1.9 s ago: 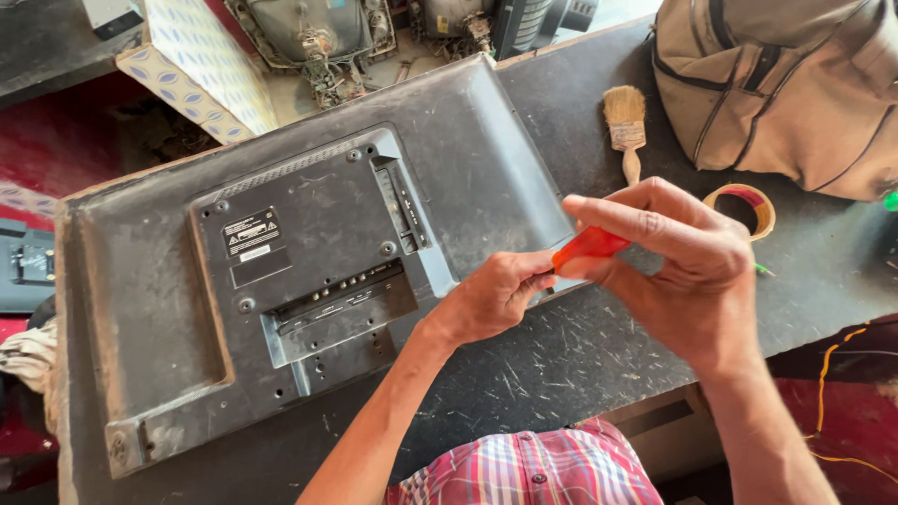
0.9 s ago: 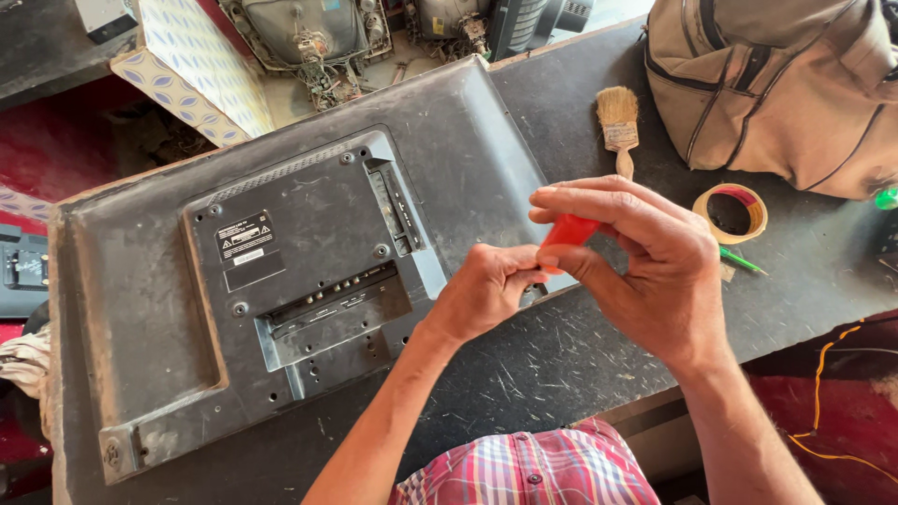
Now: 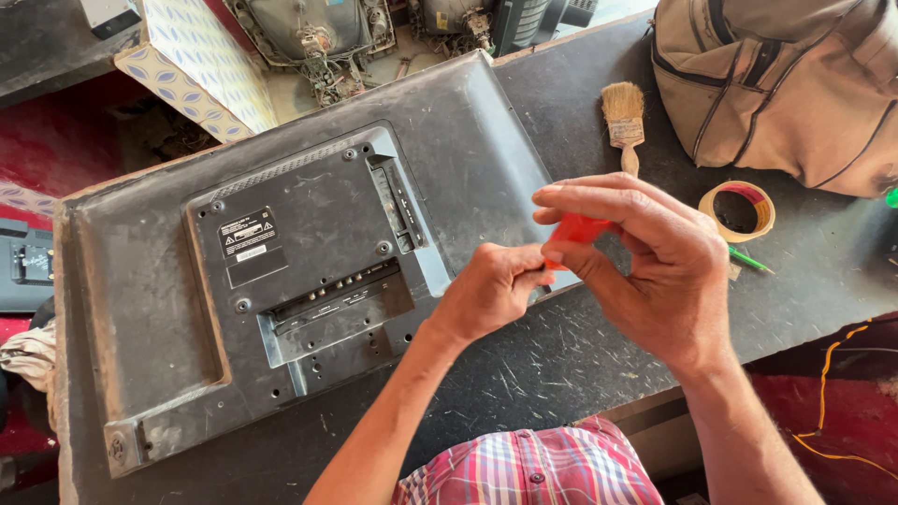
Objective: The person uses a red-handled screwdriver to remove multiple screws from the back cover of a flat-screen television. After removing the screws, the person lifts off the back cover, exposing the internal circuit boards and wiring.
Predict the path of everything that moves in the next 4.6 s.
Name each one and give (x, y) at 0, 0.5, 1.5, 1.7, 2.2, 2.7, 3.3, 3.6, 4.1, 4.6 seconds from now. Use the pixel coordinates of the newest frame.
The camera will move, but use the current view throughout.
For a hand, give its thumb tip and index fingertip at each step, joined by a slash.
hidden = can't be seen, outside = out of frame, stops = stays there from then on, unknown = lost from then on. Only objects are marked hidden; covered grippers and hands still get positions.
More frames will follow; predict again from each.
red-handled screwdriver: (570, 237) (592, 230) outside (760, 218) (676, 191) (670, 194) (644, 201) (679, 202) (658, 204) (637, 203)
left hand: (559, 278)/(563, 256) (539, 274)/(548, 234) (707, 194)/(738, 186) (625, 246)/(668, 233) (607, 243)/(624, 230) (600, 247)/(617, 236) (609, 241)/(622, 240) (612, 239)/(635, 235) (620, 253)/(630, 238) (615, 249)/(622, 226)
right hand: (548, 252)/(549, 193) (586, 220)/(605, 159) outside (771, 200)/(814, 158) (659, 182)/(688, 133) (633, 199)/(684, 148) (664, 155)/(635, 168) (652, 185)/(692, 131) (641, 213)/(656, 139) (615, 219)/(655, 162)

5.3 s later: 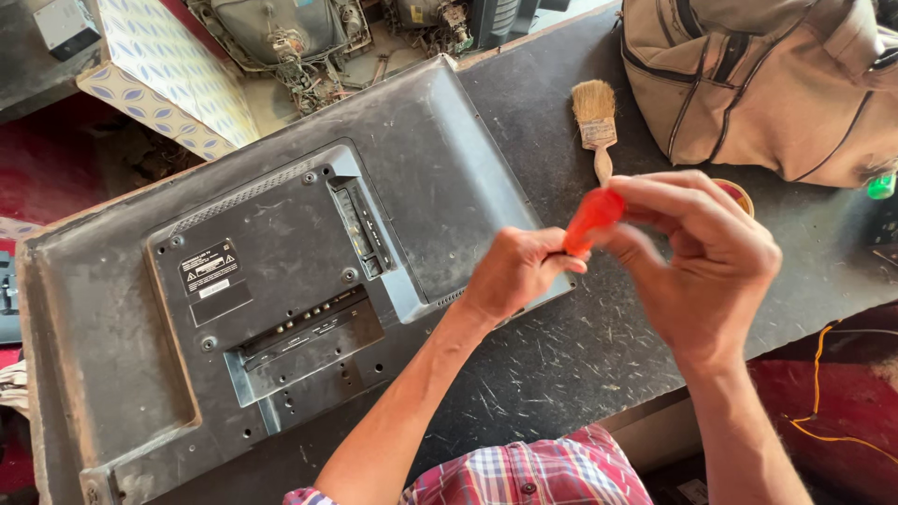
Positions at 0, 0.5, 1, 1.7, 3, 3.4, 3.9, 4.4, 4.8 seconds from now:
red-handled screwdriver: (585, 231) (603, 234) (620, 231) (781, 245) hidden (493, 319) (515, 304) (282, 290) (132, 311)
black flat-screen television: (289, 281) (289, 281) (289, 281) (289, 281) (289, 281) (289, 281) (303, 278) (271, 290) (271, 290)
left hand: (583, 263)/(582, 246) (580, 266)/(595, 242) (598, 275)/(591, 254) (553, 261)/(554, 266) (608, 279)/(635, 240) (220, 476)/(154, 398) (201, 485)/(171, 426) (208, 368)/(203, 332) (242, 318)/(242, 293)
right hand: (591, 221)/(617, 174) (598, 242)/(641, 155) (604, 231)/(635, 154) (792, 233)/outside (633, 307)/(699, 232) (497, 348)/(479, 276) (513, 334)/(499, 271) (290, 298)/(282, 279) (142, 308)/(81, 259)

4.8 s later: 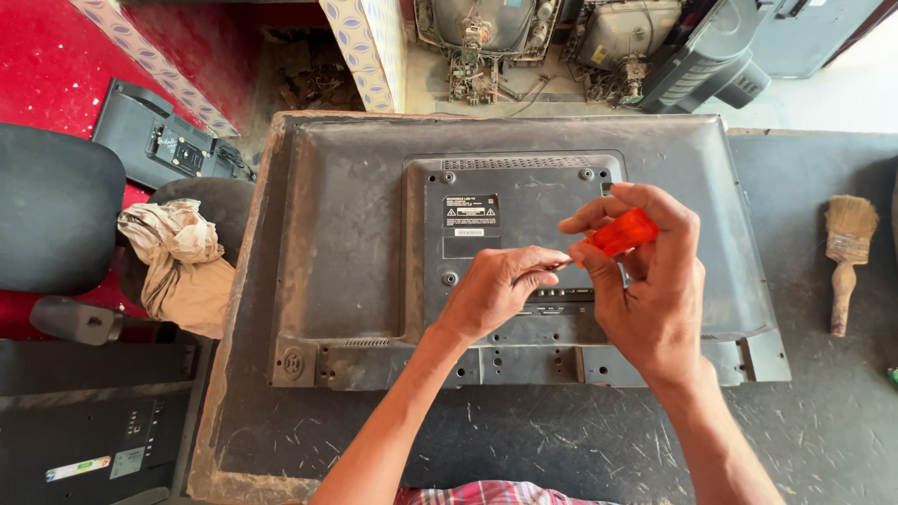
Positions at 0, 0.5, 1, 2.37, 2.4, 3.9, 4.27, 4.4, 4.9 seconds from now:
red-handled screwdriver: (603, 243) (585, 253) (576, 255) (582, 254) (582, 255) (584, 248) (589, 246) (589, 241) (607, 242)
left hand: (557, 276)/(565, 255) (547, 273)/(552, 262) (557, 273)/(570, 259) (567, 276)/(563, 259) (566, 276)/(566, 258) (574, 281)/(553, 260) (575, 288)/(562, 262) (569, 285)/(563, 266) (525, 293)/(555, 252)
right hand: (580, 241)/(625, 187) (554, 259)/(598, 205) (566, 261)/(570, 199) (577, 238)/(582, 184) (581, 243)/(585, 186) (566, 244)/(578, 179) (564, 245)/(581, 175) (565, 246)/(582, 171) (599, 230)/(622, 154)

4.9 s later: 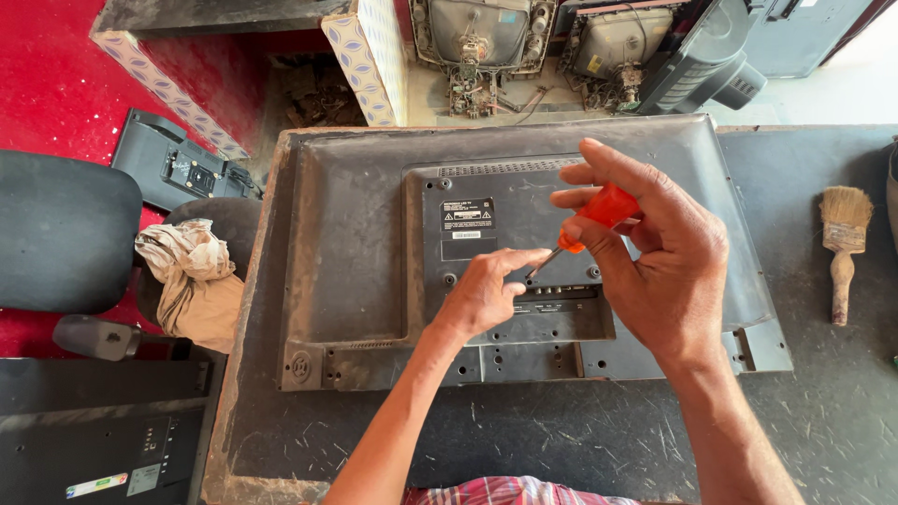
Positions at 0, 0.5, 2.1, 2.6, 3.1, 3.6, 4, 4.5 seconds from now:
red-handled screwdriver: (582, 229) (728, 268) (781, 195) (472, 118) (478, 137) (421, 114) (405, 109) (401, 99)
left hand: (521, 290)/(548, 249) (548, 276)/(548, 247) (427, 282)/(407, 243) (431, 241)/(368, 197) (433, 240)/(372, 208) (431, 237)/(373, 200) (420, 183)/(419, 156) (424, 161)/(428, 141)
right hand: (575, 218)/(589, 146) (708, 240)/(700, 199) (723, 184)/(746, 166) (476, 113)/(507, 79) (486, 124)/(500, 111) (421, 130)/(436, 62) (401, 124)/(408, 60) (396, 122)/(388, 54)

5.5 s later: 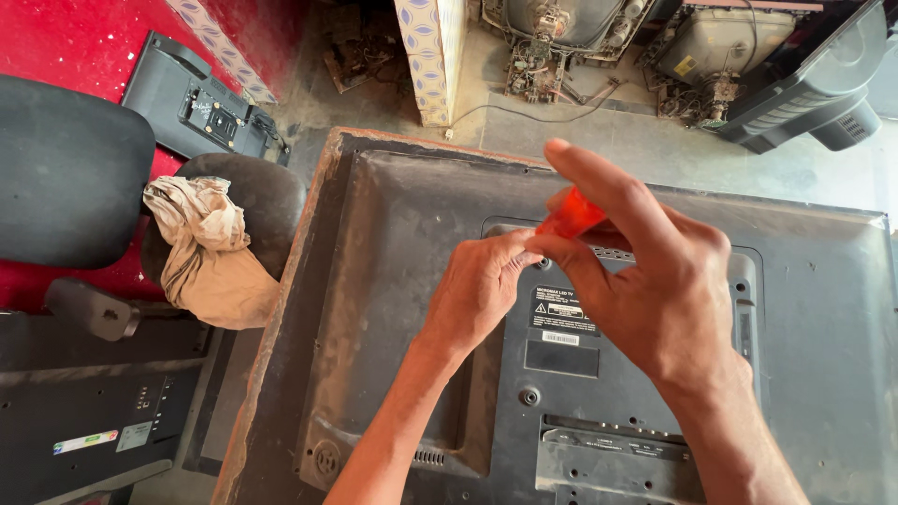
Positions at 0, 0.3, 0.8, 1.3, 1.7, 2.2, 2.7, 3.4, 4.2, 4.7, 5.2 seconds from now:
red-handled screwdriver: (564, 220) (578, 217) (591, 222) (565, 249) (565, 235) (574, 238) (578, 235) (562, 217) (580, 240) (572, 226) (578, 233)
left hand: (536, 250)/(546, 228) (542, 247)/(550, 229) (549, 246)/(572, 225) (545, 244)/(548, 232) (549, 248)/(552, 235) (553, 243)/(558, 226) (566, 246)/(560, 226) (566, 243)/(548, 232) (561, 240)/(569, 219) (556, 238)/(551, 224) (572, 250)/(560, 225)
right hand: (536, 235)/(558, 148) (534, 240)/(560, 152) (573, 240)/(575, 168) (604, 139)/(552, 204) (607, 137)/(552, 205) (567, 225)/(618, 226) (576, 209)/(611, 209) (555, 243)/(612, 205) (581, 239)/(566, 219) (580, 242)/(574, 203) (592, 229)/(566, 204)

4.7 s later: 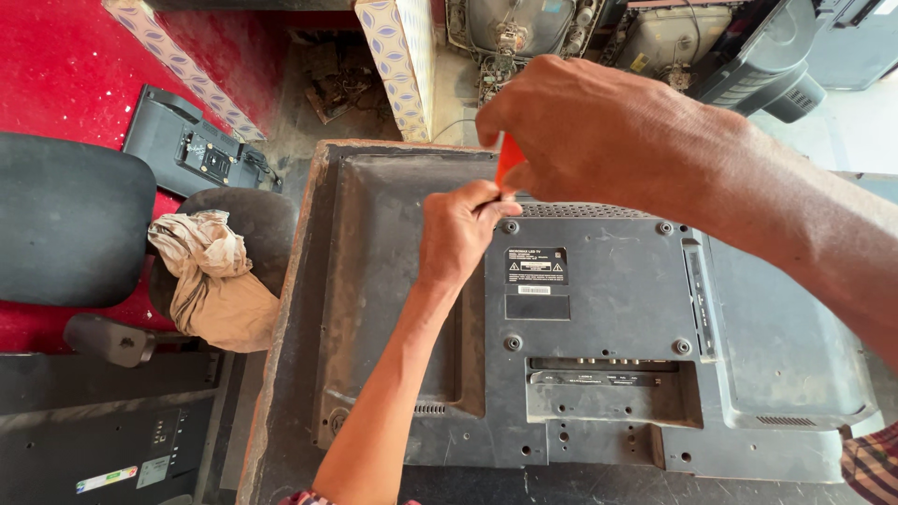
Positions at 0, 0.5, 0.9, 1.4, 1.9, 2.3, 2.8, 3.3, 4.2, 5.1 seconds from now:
red-handled screwdriver: (508, 168) (509, 169) (507, 167) (513, 174) (525, 156) (688, 149) outside outside outside (838, 189)
left hand: (513, 198)/(508, 188) (526, 206)/(515, 188) (516, 210)/(510, 200) (515, 218)/(506, 209) (484, 233)/(495, 193) (529, 225)/(539, 211) outside outside (745, 221)/(740, 208) (710, 220)/(709, 214)
right hand: (515, 178)/(508, 152) (516, 161)/(499, 149) (518, 155)/(499, 145) (520, 174)/(503, 157) (542, 132)/(526, 131) (723, 132)/(707, 115) outside outside (896, 168)/outside (819, 159)/(867, 148)

